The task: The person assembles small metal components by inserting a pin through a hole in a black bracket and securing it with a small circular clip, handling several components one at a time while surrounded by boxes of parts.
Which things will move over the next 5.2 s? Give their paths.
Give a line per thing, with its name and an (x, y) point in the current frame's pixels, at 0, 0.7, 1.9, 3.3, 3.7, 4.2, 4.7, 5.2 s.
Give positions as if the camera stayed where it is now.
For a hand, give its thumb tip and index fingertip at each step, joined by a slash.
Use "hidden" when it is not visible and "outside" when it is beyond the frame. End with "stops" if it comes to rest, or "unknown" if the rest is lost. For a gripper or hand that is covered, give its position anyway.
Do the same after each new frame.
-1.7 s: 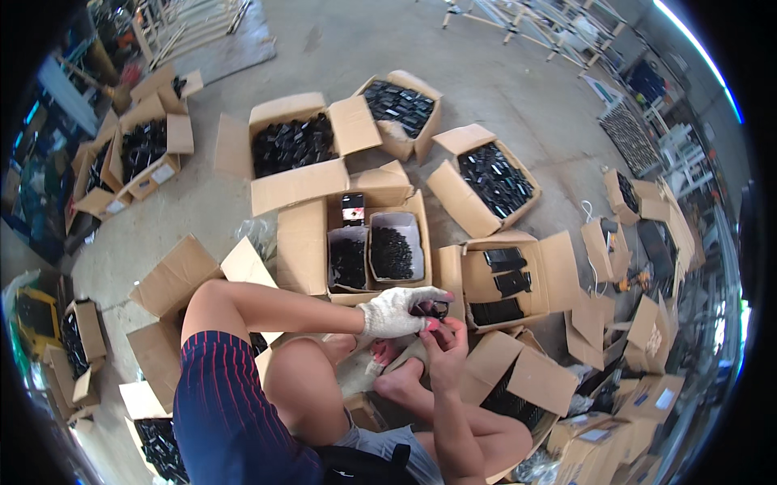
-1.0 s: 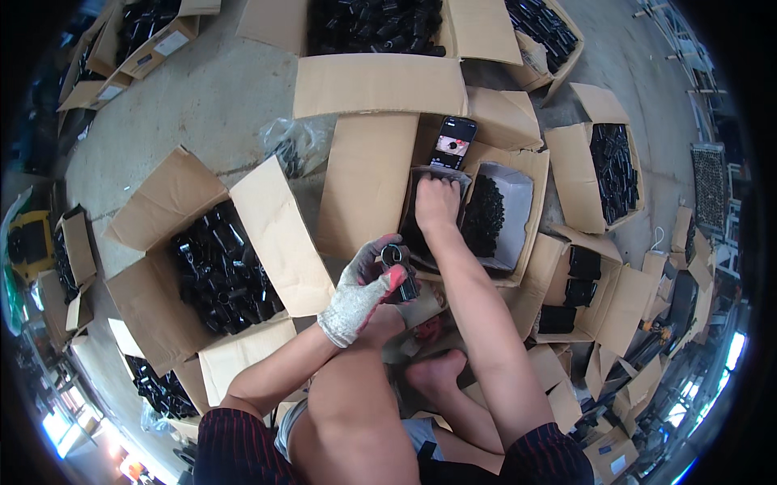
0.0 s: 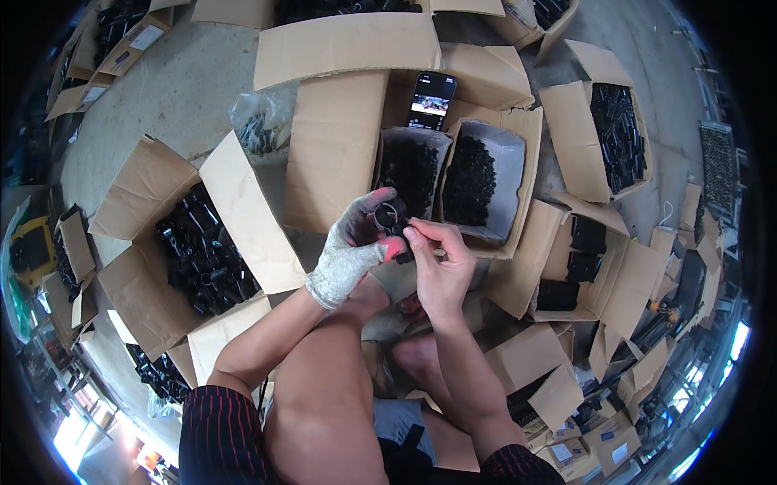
black metal bracket: (393, 229) (411, 227) (401, 221) (393, 217) stops
small black circular clip: hidden hidden (450, 204) (405, 224) hidden hidden hidden hidden
left hand: (398, 247)/(386, 195) (410, 262)/(404, 189) (399, 237)/(398, 224) (402, 245)/(390, 216) stops
right hand: (410, 231)/(416, 221) (417, 235)/(413, 237) (452, 207)/(446, 199) (409, 226)/(410, 220) (405, 221)/(417, 236) (402, 223)/(416, 230) (402, 225)/(413, 228) (407, 198)/(423, 208)

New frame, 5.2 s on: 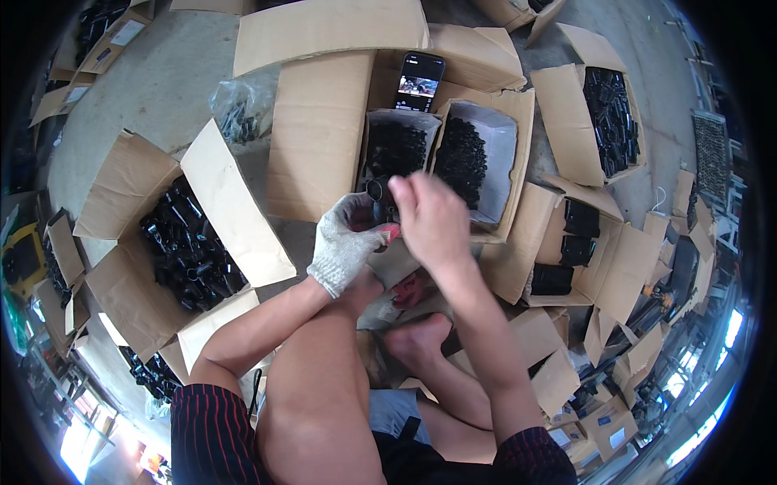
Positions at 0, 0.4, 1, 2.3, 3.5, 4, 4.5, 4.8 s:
black metal bracket: (379, 201) (380, 203) (279, 235) hidden hidden hidden hidden hidden
black metal bracket: hidden hidden hidden (564, 217) (430, 252) (420, 264) stops
left hand: (390, 228)/(377, 207) (390, 236)/(373, 211) (288, 263)/(297, 219) (250, 197)/(208, 171) (418, 266)/(433, 228) (416, 271)/(424, 244) (413, 286)/(417, 237) (415, 287)/(429, 235)
right hand: (397, 182)/(413, 192) (407, 115)/(414, 88) (486, 173)/(489, 160) (559, 232)/(568, 230) (455, 247)/(451, 232) (434, 253)/(432, 241) (432, 266)/(441, 239) (429, 261)/(438, 235)

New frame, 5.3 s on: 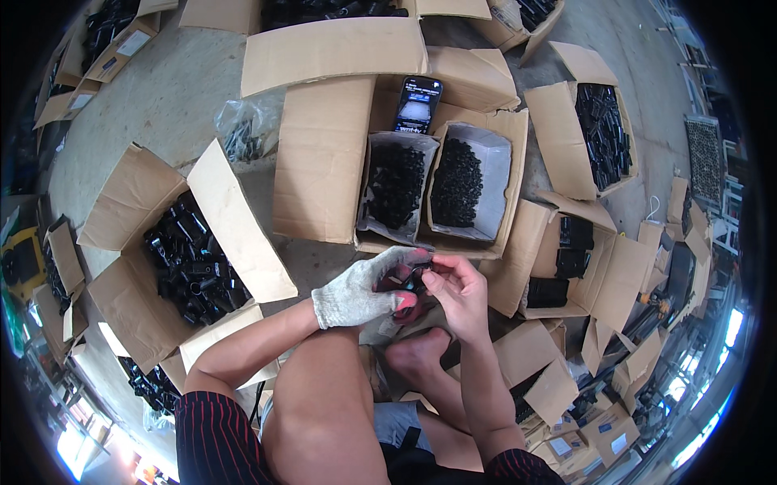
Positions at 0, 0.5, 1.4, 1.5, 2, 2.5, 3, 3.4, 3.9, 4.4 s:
black metal bracket: (412, 279) (410, 276) (408, 279) (406, 279) (350, 238) (354, 234) (362, 232) (381, 237) (388, 240) (399, 230)
small black pin: hidden hidden hidden hidden hidden hidden (396, 212) (397, 233) (401, 240) hidden
left hand: (411, 304)/(419, 254) (407, 301)/(416, 252) (408, 311)/(415, 256) (407, 310)/(412, 255) (355, 258)/(336, 207) (359, 250)/(340, 203) (366, 251)/(347, 198) (384, 262)/(366, 203) (392, 266)/(378, 206) (393, 241)/(393, 217)
right hand: (424, 275)/(429, 259) (421, 270)/(427, 256) (417, 269)/(422, 255) (416, 266)/(420, 252) (381, 190)/(379, 184) (384, 197)/(382, 180) (390, 215)/(399, 204) (398, 240)/(403, 231) (400, 247)/(404, 236) (410, 234)/(403, 228)

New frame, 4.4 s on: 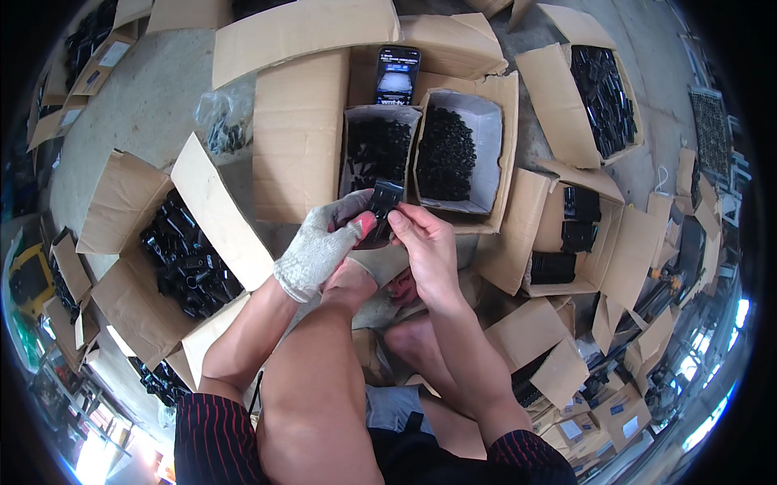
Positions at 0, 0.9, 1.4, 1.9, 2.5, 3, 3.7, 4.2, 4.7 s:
black metal bracket: (382, 207) (388, 209) (389, 206) (399, 204) (398, 203) (396, 203) (398, 205) stops
small black circular clip: hidden hidden (461, 177) (408, 215) (406, 213) (405, 214) hidden hidden hidden
left hand: (374, 219)/(376, 194) (385, 229)/(384, 197) (385, 235)/(377, 198) (396, 235)/(385, 195) (396, 234)/(383, 194) (396, 234)/(382, 194) stops
right hand: (393, 211)/(387, 205) (438, 182)/(444, 177) (451, 173)/(451, 178) (408, 219)/(418, 210) (408, 218)/(417, 209) (406, 220)/(414, 208) (399, 210)/(416, 227) (402, 222)/(418, 223) (404, 222)/(418, 227)

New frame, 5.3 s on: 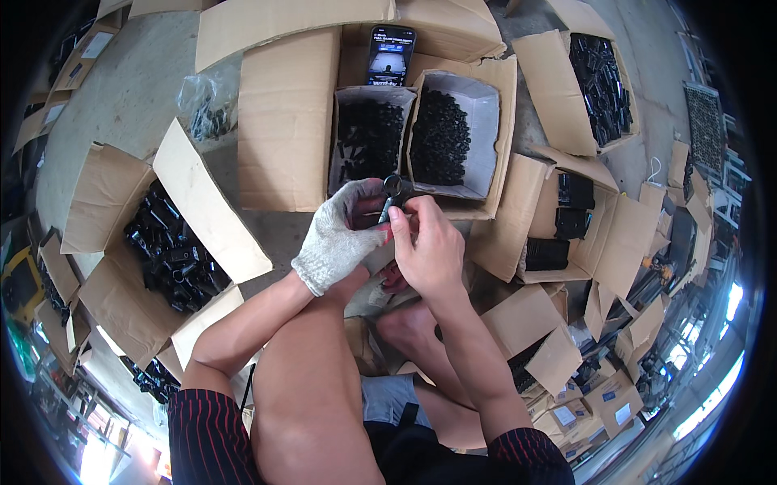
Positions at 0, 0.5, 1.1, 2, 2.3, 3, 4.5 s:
black metal bracket: (393, 196) (291, 214) (153, 274) hidden hidden hidden hidden
black metal bracket: hidden hidden (556, 219) (554, 216) (543, 214) (410, 222) (391, 221)
left hand: (388, 231)/(379, 185) (297, 248)/(277, 180) (170, 266)/(151, 256) (203, 216)/(163, 196) (385, 243)/(401, 183) (392, 224)/(398, 210) (382, 256)/(392, 193)
right hand: (397, 206)/(411, 223) (564, 204)/(547, 218) (549, 227)/(563, 227) (551, 226)/(560, 226) (544, 230)/(541, 223) (422, 234)/(424, 208) (388, 237)/(401, 196)

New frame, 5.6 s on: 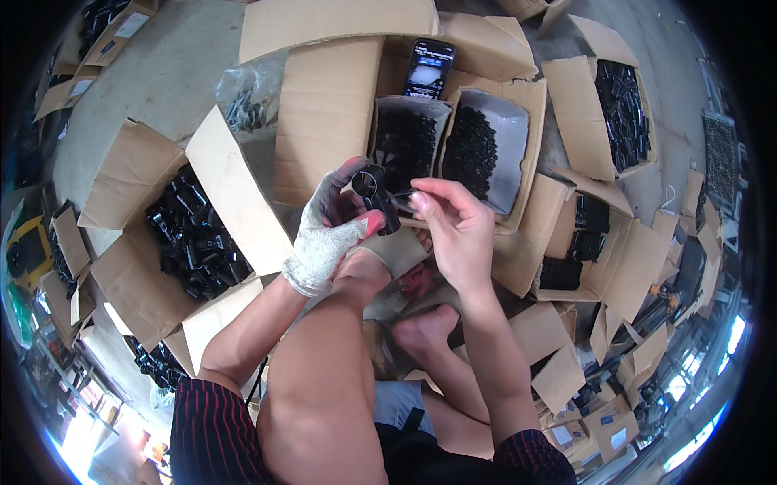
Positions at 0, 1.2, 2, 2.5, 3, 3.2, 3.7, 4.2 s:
black metal bracket: (376, 200) (418, 205) (406, 198) (405, 197) (407, 186) stops
small black circular clip: hidden hidden hidden (452, 180) (418, 196) (417, 195) (414, 195) hidden
left hand: (378, 221)/(359, 165) (407, 229)/(398, 177) (403, 219)/(397, 200) (405, 223)/(397, 199) (411, 220)/(397, 189) (409, 219)/(395, 189) (408, 218)/(395, 186) (408, 224)/(396, 189)
right hand: (417, 198)/(415, 187) (421, 212)/(412, 203) (455, 175)/(460, 171) (454, 179)/(457, 172) (422, 203)/(425, 190) (419, 202)/(424, 192) (415, 193)/(423, 195) (414, 196)/(426, 205)

